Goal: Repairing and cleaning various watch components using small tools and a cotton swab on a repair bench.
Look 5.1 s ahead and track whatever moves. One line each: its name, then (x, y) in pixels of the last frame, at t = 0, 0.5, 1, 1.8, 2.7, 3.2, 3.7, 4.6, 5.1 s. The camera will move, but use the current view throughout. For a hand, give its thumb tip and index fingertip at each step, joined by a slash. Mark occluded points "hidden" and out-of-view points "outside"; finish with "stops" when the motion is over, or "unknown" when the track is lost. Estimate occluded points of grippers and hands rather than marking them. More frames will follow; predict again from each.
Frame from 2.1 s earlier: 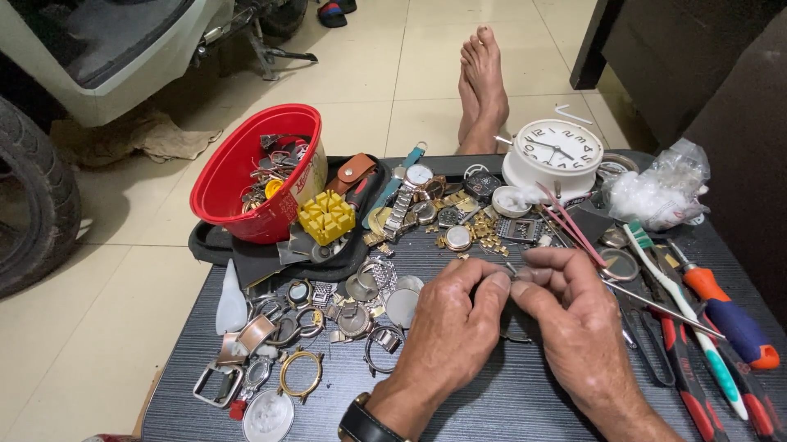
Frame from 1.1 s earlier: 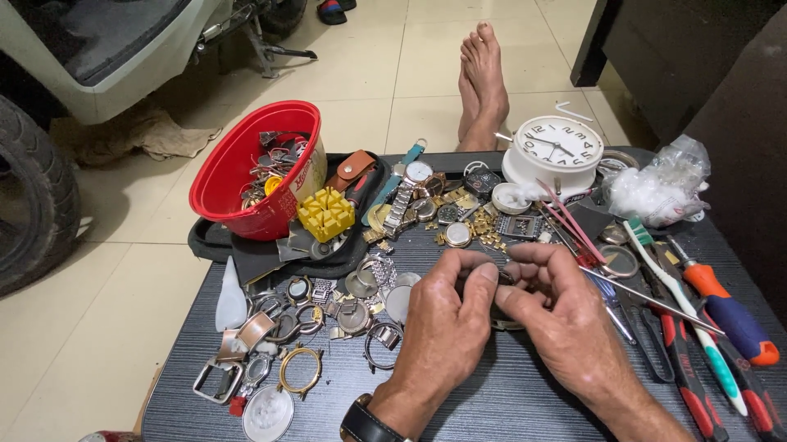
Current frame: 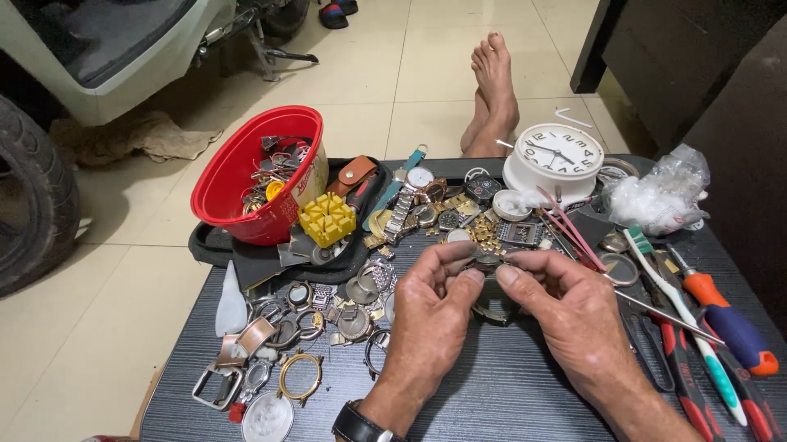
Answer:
silver metal-band wristwatch: (488, 263) (489, 264) (505, 265) (515, 269) (515, 263) (526, 266) stops
left hand: (478, 282)/(478, 249) (474, 281)/(465, 252) (486, 289)/(471, 253) (492, 294)/(490, 257) (477, 289)/(472, 246) (485, 294)/(485, 251) (482, 285)/(482, 246) (485, 289)/(493, 271) (492, 288)/(491, 271)
right hand: (506, 282)/(502, 269) (506, 278)/(507, 262) (527, 265)/(521, 253) (542, 254)/(530, 254) (555, 263)/(532, 254) (568, 272)/(546, 254) (520, 285)/(514, 258) (525, 289)/(520, 253) (524, 286)/(520, 252)

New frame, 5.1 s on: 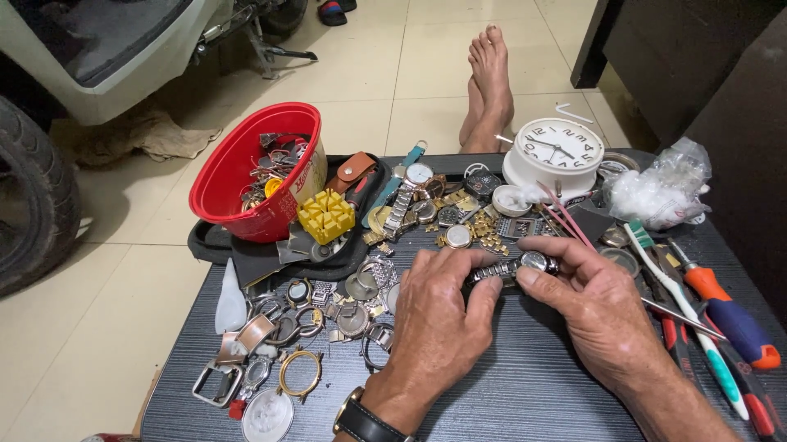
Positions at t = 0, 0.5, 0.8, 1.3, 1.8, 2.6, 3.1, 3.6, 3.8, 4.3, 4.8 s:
silver metal-band wristwatch: (524, 263) (524, 262) (526, 261) (531, 260) (527, 262) (522, 259) (506, 264) (504, 266) (502, 270) (460, 226) (419, 211)
left hand: (492, 284)/(491, 267) (493, 283)/(493, 266) (492, 287)/(492, 263) (495, 292)/(485, 260) (494, 294)/(488, 257) (495, 283)/(488, 268) (470, 264)/(467, 256) (470, 262)/(466, 252) (470, 256)/(472, 249) (440, 212)/(442, 202) (394, 207)/(397, 196)
right hand: (524, 283)/(520, 248) (525, 280)/(520, 247) (532, 277)/(524, 243) (538, 274)/(528, 240) (537, 274)/(527, 240) (534, 275)/(530, 241) (532, 273)/(522, 252) (531, 262)/(519, 257) (526, 265)/(516, 254) (521, 273)/(514, 261) (529, 294)/(524, 266)

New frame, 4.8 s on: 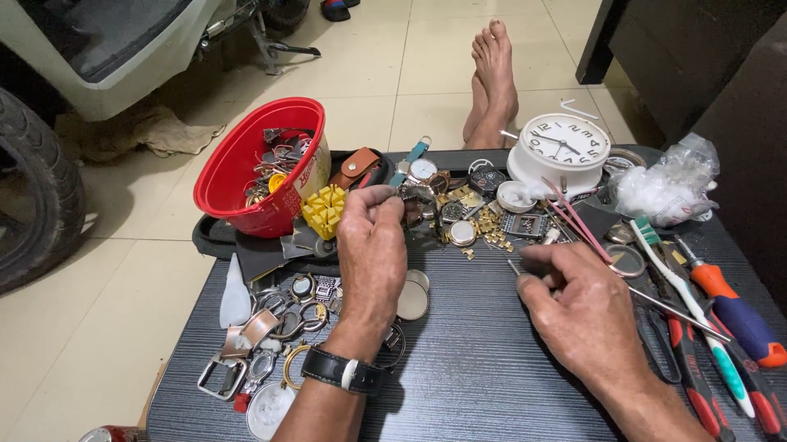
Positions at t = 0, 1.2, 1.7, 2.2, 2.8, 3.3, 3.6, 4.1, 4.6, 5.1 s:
silver metal-band wristwatch: (418, 206) (483, 246) (470, 246) (465, 239) (471, 240) (472, 240) (474, 241) (472, 245) hidden hidden
pink tweezers: (579, 225) (579, 225) (579, 225) (579, 225) (563, 215) (604, 186) (592, 223) (522, 261) (522, 271) (520, 273)
small long-handled metal hammer: (663, 307) (663, 307) (663, 307) (663, 307) (663, 307) (663, 307) (663, 307) (663, 307) (568, 265) (607, 228)
left hand: (393, 202)/(396, 192) (484, 250)/(463, 233) (462, 240)/(455, 217) (471, 255)/(450, 224) (477, 258)/(459, 221) (477, 259)/(459, 222) (480, 258)/(470, 213) (494, 253)/(502, 245) (483, 249)/(495, 248) (484, 249)/(496, 251)
right hand: (529, 289)/(524, 261) (512, 274)/(516, 250) (571, 248)/(572, 244) (573, 265)/(584, 259) (587, 243)/(601, 254) (629, 230)/(628, 240) (629, 269)/(606, 257) (568, 280)/(550, 307) (580, 278)/(592, 287) (634, 243)/(644, 241)

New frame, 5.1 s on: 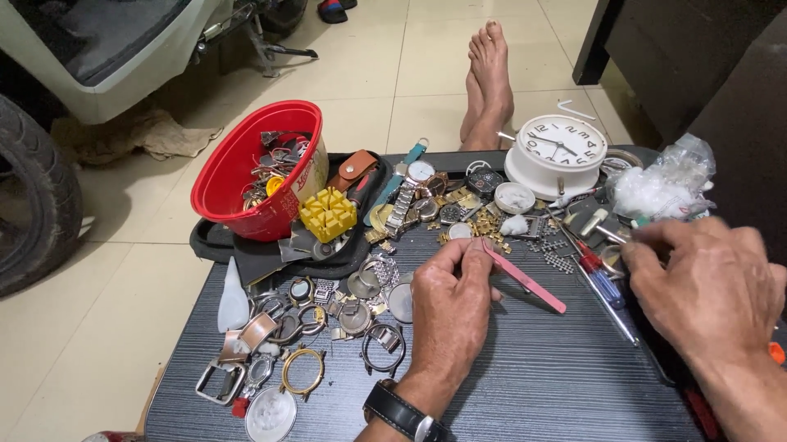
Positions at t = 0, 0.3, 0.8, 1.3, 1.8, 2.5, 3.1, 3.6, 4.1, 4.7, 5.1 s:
pink tweezers: (525, 280) (512, 267) (561, 262) (549, 251) (518, 259) (530, 282) (516, 277) (521, 270) (519, 269) (523, 287) (519, 289)
small long-handled metal hammer: (609, 232) (682, 276) stops
small white cotton wad: (514, 225) (514, 225) (514, 225) (514, 227) (486, 241) (477, 247) (482, 258) (490, 253) (487, 252) (483, 262) (490, 266)
left hand: (486, 253)/(498, 254) (488, 252)/(503, 259) (491, 265)/(492, 230) (488, 262)/(463, 225) (485, 264)/(464, 223) (474, 249)/(475, 225) (476, 277)/(477, 225) (479, 279)/(475, 225) (479, 275)/(475, 230) (476, 250)/(479, 227) (482, 255)/(489, 234)
right hand: (636, 247)/(646, 245) (522, 291)/(521, 243) (539, 264)/(555, 237) (541, 255)/(553, 241) (522, 275)/(519, 262) (515, 293)/(518, 270) (514, 291)/(507, 275) (525, 285)/(517, 273) (518, 284)/(510, 268) (510, 297)/(505, 272) (507, 300)/(502, 279)

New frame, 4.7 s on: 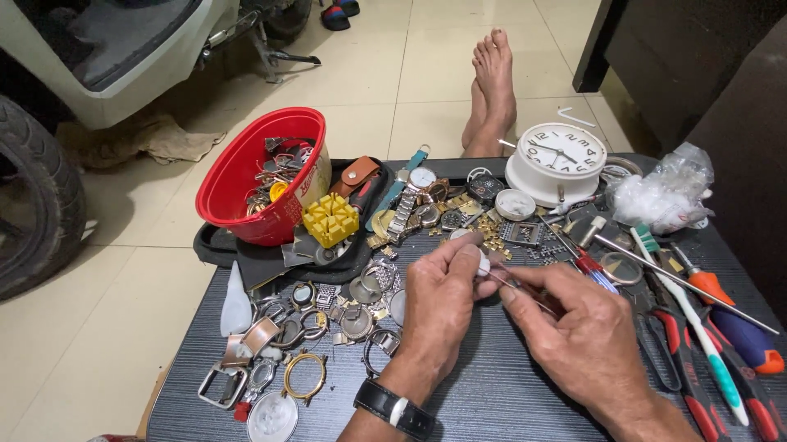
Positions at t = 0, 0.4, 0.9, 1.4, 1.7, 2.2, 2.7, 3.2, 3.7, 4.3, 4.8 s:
silver metal-band wristwatch: (480, 275) (485, 274) (483, 265) (483, 265) (484, 261) (486, 265) (488, 261) (488, 265) stops
pink tweezers: (521, 289) (516, 290) (521, 274) (520, 277) (523, 269) (520, 273) (507, 289) (523, 265) (521, 278) (527, 285) (522, 278)
small white cotton wad: (482, 264) (487, 266) (491, 256) (490, 259) (494, 252) (493, 256) (477, 274) (496, 248) (492, 258) (485, 258) (497, 261)
left hand: (476, 254)/(479, 231) (482, 259)/(489, 237) (485, 286)/(478, 233) (482, 285)/(475, 233) (477, 287)/(475, 235) (480, 288)/(477, 239) (496, 285)/(474, 237) (490, 293)/(480, 238) (487, 289)/(479, 233) (478, 257)/(482, 234) (482, 273)/(486, 240)
right hand: (510, 300)/(505, 275) (507, 303)/(502, 283) (525, 292)/(516, 276) (525, 294)/(516, 278) (527, 285)/(521, 271) (526, 292)/(520, 278) (516, 308)/(506, 299) (526, 282)/(524, 270) (526, 298)/(519, 285) (525, 302)/(520, 279) (530, 294)/(522, 279)

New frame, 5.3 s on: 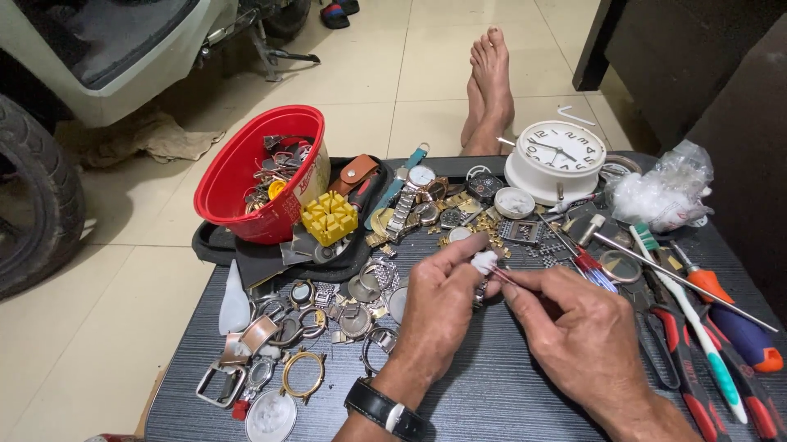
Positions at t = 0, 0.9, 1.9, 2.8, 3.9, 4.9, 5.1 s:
silver metal-band wristwatch: (481, 280) (476, 258) (478, 275) (476, 266) (476, 283) stops
pink tweezers: (510, 281) (519, 279) (527, 286) (511, 274) stops
left hand: (481, 272)/(483, 236) (477, 279)/(470, 232) (480, 255)/(480, 231) (486, 285)/(470, 226) (474, 262)/(468, 230) (481, 284)/(467, 236) (481, 288)/(467, 233)
right hand: (512, 298)/(502, 283) (524, 296)/(517, 282) (517, 299)/(519, 276) (518, 297)/(509, 278) stops

